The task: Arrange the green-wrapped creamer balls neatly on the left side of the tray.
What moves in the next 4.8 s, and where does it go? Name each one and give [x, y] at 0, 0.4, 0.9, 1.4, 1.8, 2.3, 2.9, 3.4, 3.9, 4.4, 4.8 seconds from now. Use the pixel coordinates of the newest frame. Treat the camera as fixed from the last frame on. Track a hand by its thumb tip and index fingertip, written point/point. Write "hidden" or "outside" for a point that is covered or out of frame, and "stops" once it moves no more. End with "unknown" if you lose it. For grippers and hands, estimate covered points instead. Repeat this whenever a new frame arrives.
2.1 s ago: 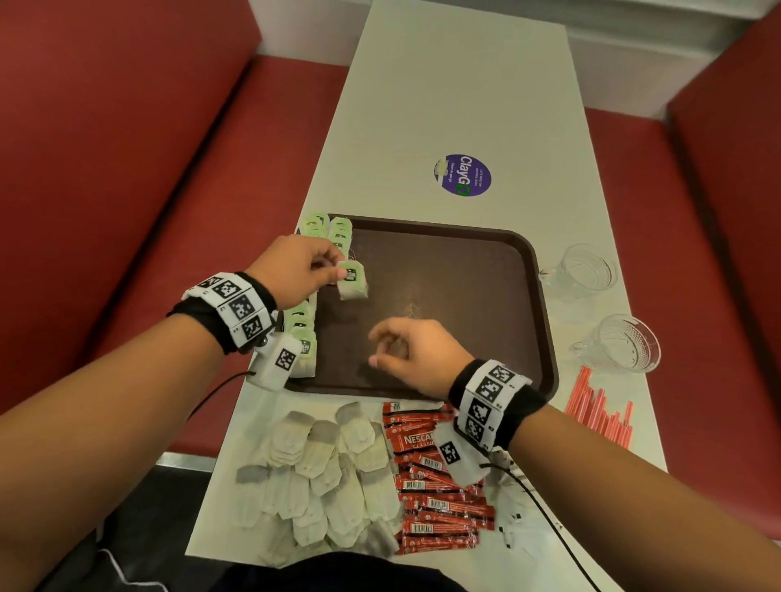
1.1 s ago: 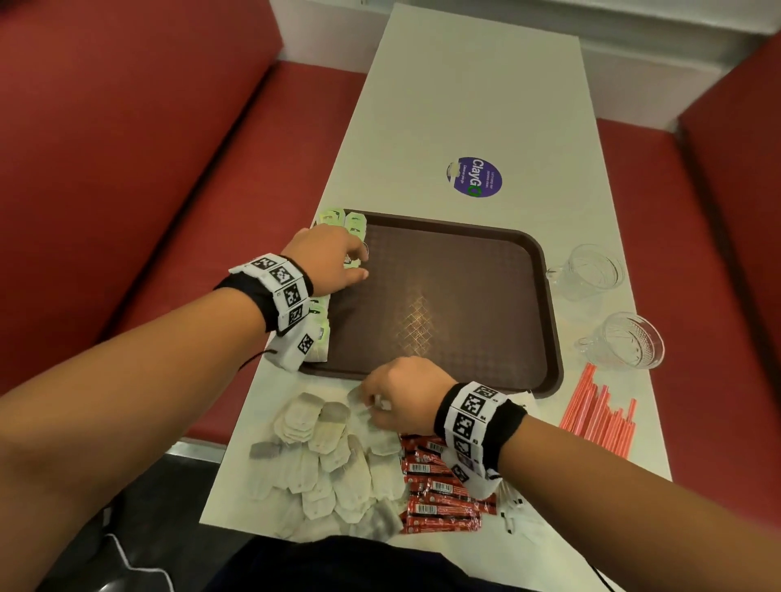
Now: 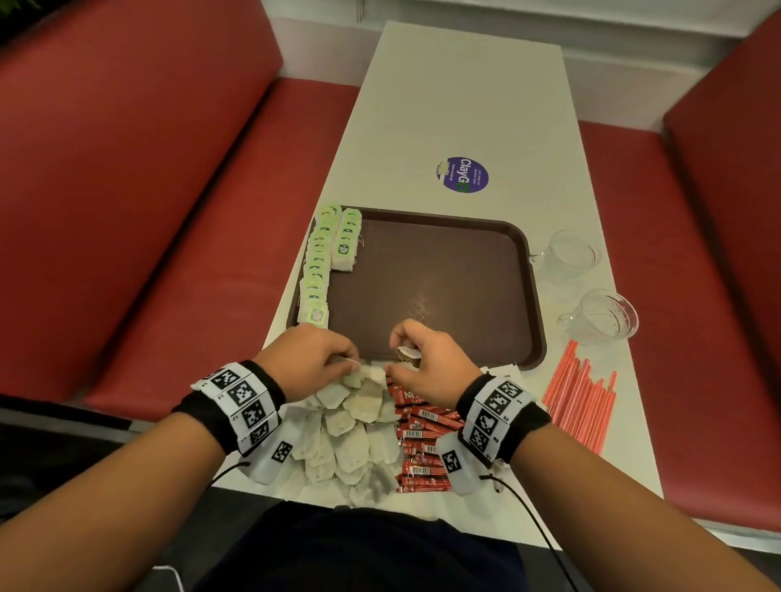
green-tagged tea bag: [353, 375] [376, 332] [366, 307] [372, 280] [342, 272] [346, 254] [349, 259] [349, 259] hidden hidden hidden
green-tagged tea bag: [409, 353] [399, 329] [384, 302] [390, 287] [404, 277] [407, 277] [404, 278] [392, 247] [344, 268] [348, 276] [350, 262]
green-tagged tea bag: hidden hidden [409, 310] [395, 294] hidden hidden hidden [409, 281] stops
left hand: [357, 365]/[355, 366] [381, 327]/[380, 311] [362, 305]/[359, 296] [373, 286]/[370, 283] [339, 272]/[336, 266] [343, 248]/[341, 233] [385, 239]/[377, 243] [382, 239]/[382, 235] [346, 254]/[345, 254] [362, 264]/[350, 252] [355, 271]/[343, 259]
right hand: [387, 366]/[393, 349] [374, 332]/[392, 341] [379, 307]/[397, 319] [367, 290]/[367, 289] [399, 286]/[400, 279] [400, 285]/[399, 286] [396, 286]/[394, 284] [386, 281]/[395, 281] [407, 290]/[406, 290] [405, 289]/[408, 290] [402, 285]/[405, 289]

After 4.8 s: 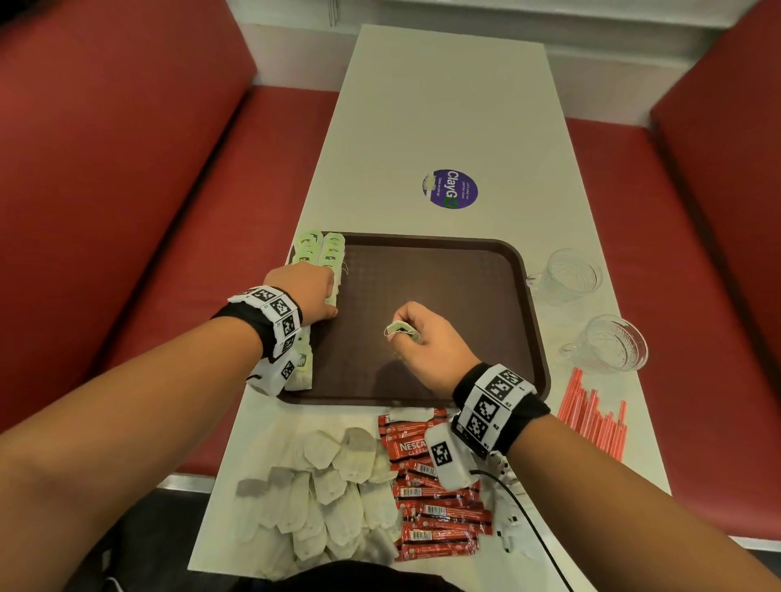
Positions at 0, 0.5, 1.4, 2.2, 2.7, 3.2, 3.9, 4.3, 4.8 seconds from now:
green-tagged tea bag: [402, 331] [378, 353] [324, 307] [319, 317] [319, 317] [319, 317] hidden hidden hidden
green-tagged tea bag: [355, 454] [355, 454] [350, 457] [373, 411] [386, 423] [377, 395] [396, 363] [395, 348] [380, 343]
green-tagged tea bag: [321, 449] [321, 449] [321, 449] [321, 449] [326, 449] [350, 396] [325, 318] stops
left hand: [338, 307]/[325, 294] [373, 342]/[370, 339] [325, 297]/[322, 287] [341, 382]/[330, 376] [327, 448]/[331, 436] [351, 391]/[354, 386] [314, 315]/[318, 301] [333, 335]/[332, 319] [374, 345]/[373, 333]
right hand: [390, 328]/[394, 334] [367, 345]/[376, 347] [358, 471]/[341, 454] [371, 418]/[383, 417] [381, 430]/[376, 416] [348, 398]/[370, 414] [380, 362]/[384, 361] [392, 355]/[396, 355] [367, 344]/[375, 347]

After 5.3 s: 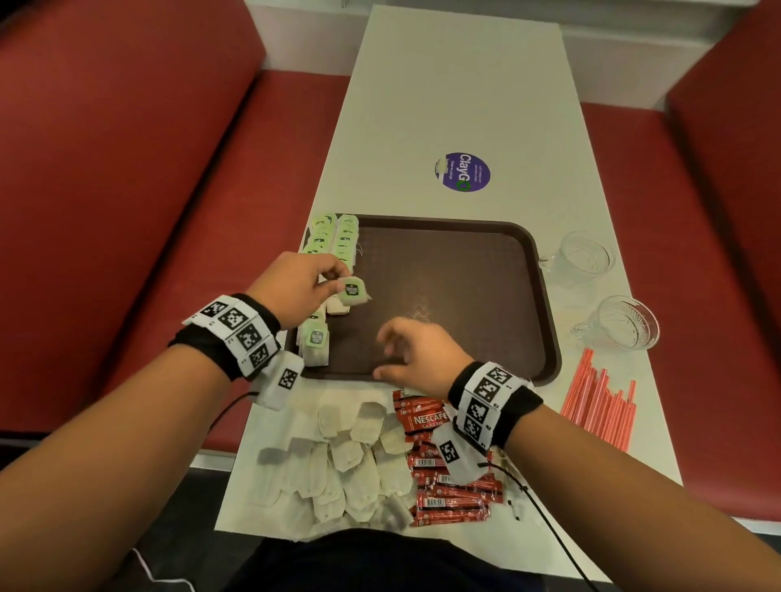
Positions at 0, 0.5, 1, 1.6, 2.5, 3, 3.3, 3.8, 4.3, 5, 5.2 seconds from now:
green-tagged tea bag: [353, 290] [338, 304] [339, 308] [337, 307] hidden hidden hidden hidden hidden hidden hidden
green-tagged tea bag: [367, 422] [365, 426] [373, 407] [369, 379] [381, 359] [390, 355] [391, 359] [382, 360] [385, 327] [338, 322] [340, 323]
green-tagged tea bag: [327, 420] [327, 420] [327, 420] [328, 415] [360, 356] [338, 329] [337, 315] [341, 312] hidden hidden hidden
left hand: [344, 282]/[347, 281] [330, 287]/[332, 287] [352, 299]/[334, 291] [306, 421]/[340, 396] [366, 346]/[366, 346] [340, 317]/[340, 314] [343, 302]/[339, 285] [356, 323]/[347, 301] [377, 322]/[380, 321] [332, 314]/[333, 309] [334, 304]/[332, 304]
right hand: [373, 372]/[378, 342] [367, 444]/[355, 423] [367, 415]/[367, 412] [379, 379]/[364, 363] [361, 359]/[366, 362] [384, 359]/[388, 342] [385, 362]/[391, 350] [383, 363]/[384, 361] [375, 333]/[385, 335] [380, 467]/[370, 432] [385, 472]/[371, 435]

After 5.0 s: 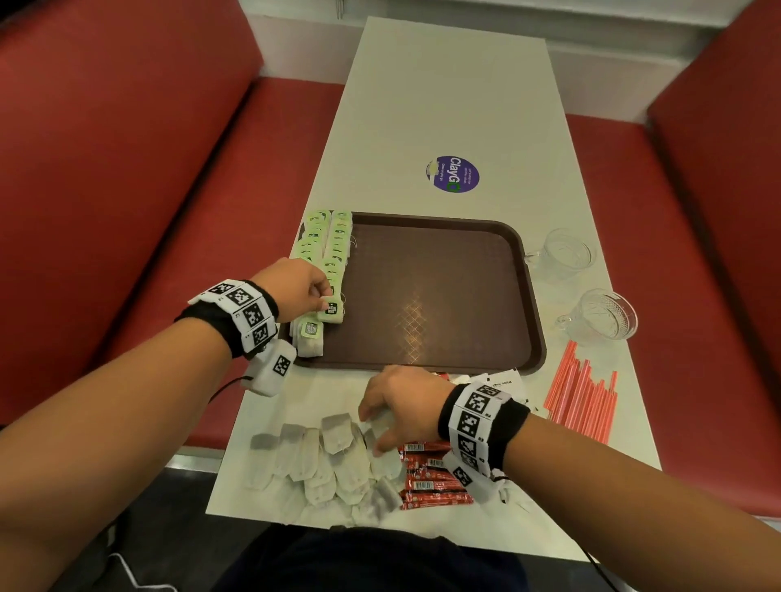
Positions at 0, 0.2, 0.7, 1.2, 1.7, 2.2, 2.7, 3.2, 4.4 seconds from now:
green-tagged tea bag: [382, 427] [379, 429] [383, 422] [380, 395] [379, 382] [377, 370] [376, 338] [355, 326] [337, 310]
green-tagged tea bag: [337, 432] [337, 432] [337, 432] [337, 432] [339, 439] [359, 372] [333, 322] [335, 315] [328, 328]
left hand: [325, 304]/[326, 299] [327, 295]/[325, 295] [348, 311]/[326, 304] [323, 332]/[305, 319] [349, 469]/[333, 431] [358, 376]/[350, 376] [327, 307]/[331, 307] [336, 332]/[313, 318] [325, 303]/[324, 300]
right hand: [370, 450]/[361, 418] [375, 455]/[362, 421] [378, 432]/[385, 429] [375, 399]/[391, 401] [386, 377]/[400, 378] [353, 381]/[364, 374] [359, 337]/[375, 343] [349, 328]/[358, 322] [336, 318]/[345, 321]

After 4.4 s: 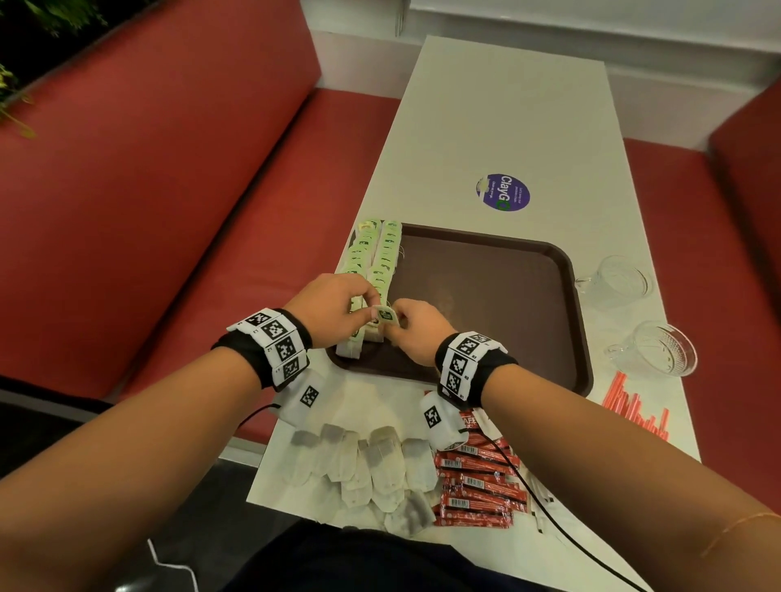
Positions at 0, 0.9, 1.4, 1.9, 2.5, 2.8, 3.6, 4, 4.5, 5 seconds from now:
green-tagged tea bag: [386, 317] [378, 334] [375, 335] [375, 335] [375, 335] [375, 335] hidden hidden hidden hidden
green-tagged tea bag: [386, 458] [386, 458] [386, 458] [389, 446] [396, 425] [390, 400] [372, 346] [380, 332] [380, 325] hidden
green-tagged tea bag: [419, 464] [419, 464] [419, 464] [417, 452] [415, 420] [426, 382] [429, 355] [423, 349] [416, 336] [374, 338]
left hand: [376, 310]/[375, 307] [372, 346]/[373, 333] [387, 449]/[386, 441] [390, 472]/[387, 445] [390, 439]/[385, 431] [391, 385]/[385, 386] [369, 323]/[375, 327] [393, 346]/[372, 336] [412, 327]/[401, 333] [365, 323]/[363, 327]
right hand: [384, 326]/[391, 329] [399, 339]/[383, 335] [412, 421]/[413, 418] [424, 462]/[409, 437] [415, 417]/[429, 419] [418, 391]/[430, 388] [423, 369]/[425, 351] [417, 358]/[426, 360] [402, 339]/[414, 348] [404, 422]/[390, 400]

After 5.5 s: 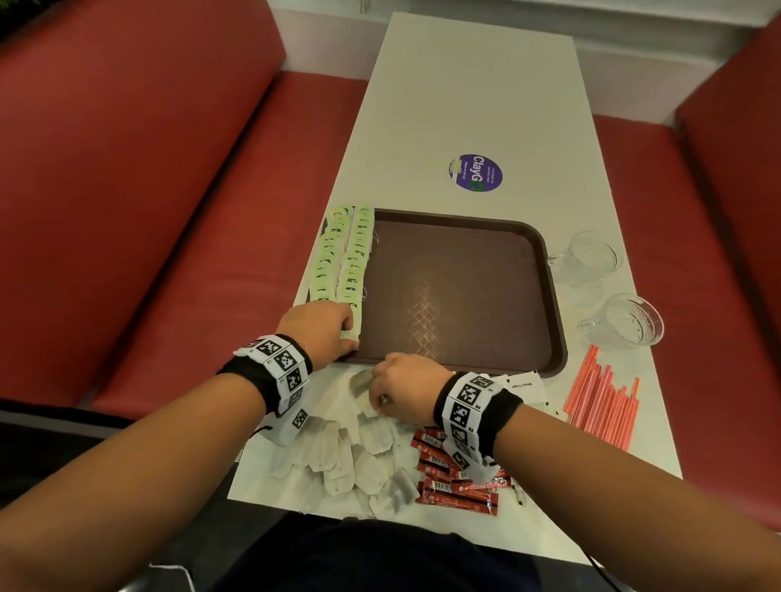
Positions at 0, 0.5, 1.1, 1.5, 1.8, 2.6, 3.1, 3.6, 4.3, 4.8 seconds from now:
green-tagged tea bag: [372, 400] [402, 367] [427, 369] [418, 368] [416, 367] [400, 351] [397, 328] [416, 333] [374, 328] [345, 336]
green-tagged tea bag: [360, 385] [360, 385] [378, 392] [367, 395] [364, 381] [377, 362] [379, 325] [347, 339] [348, 343] hidden
left hand: [360, 342]/[347, 327] [368, 390]/[360, 390] [365, 401]/[382, 386] [366, 407]/[365, 389] [379, 390]/[338, 378] [381, 375]/[379, 358] [383, 313]/[381, 318] [355, 319]/[348, 322] [376, 314]/[373, 315] [322, 319]/[324, 323]
right hand: [378, 403]/[371, 407] [406, 368]/[390, 364] [412, 378]/[412, 366] [422, 370]/[395, 370] [412, 365]/[392, 371] [375, 379]/[387, 354] [375, 335]/[390, 341] [411, 335]/[409, 330] [365, 334]/[377, 317] [347, 338]/[365, 315]

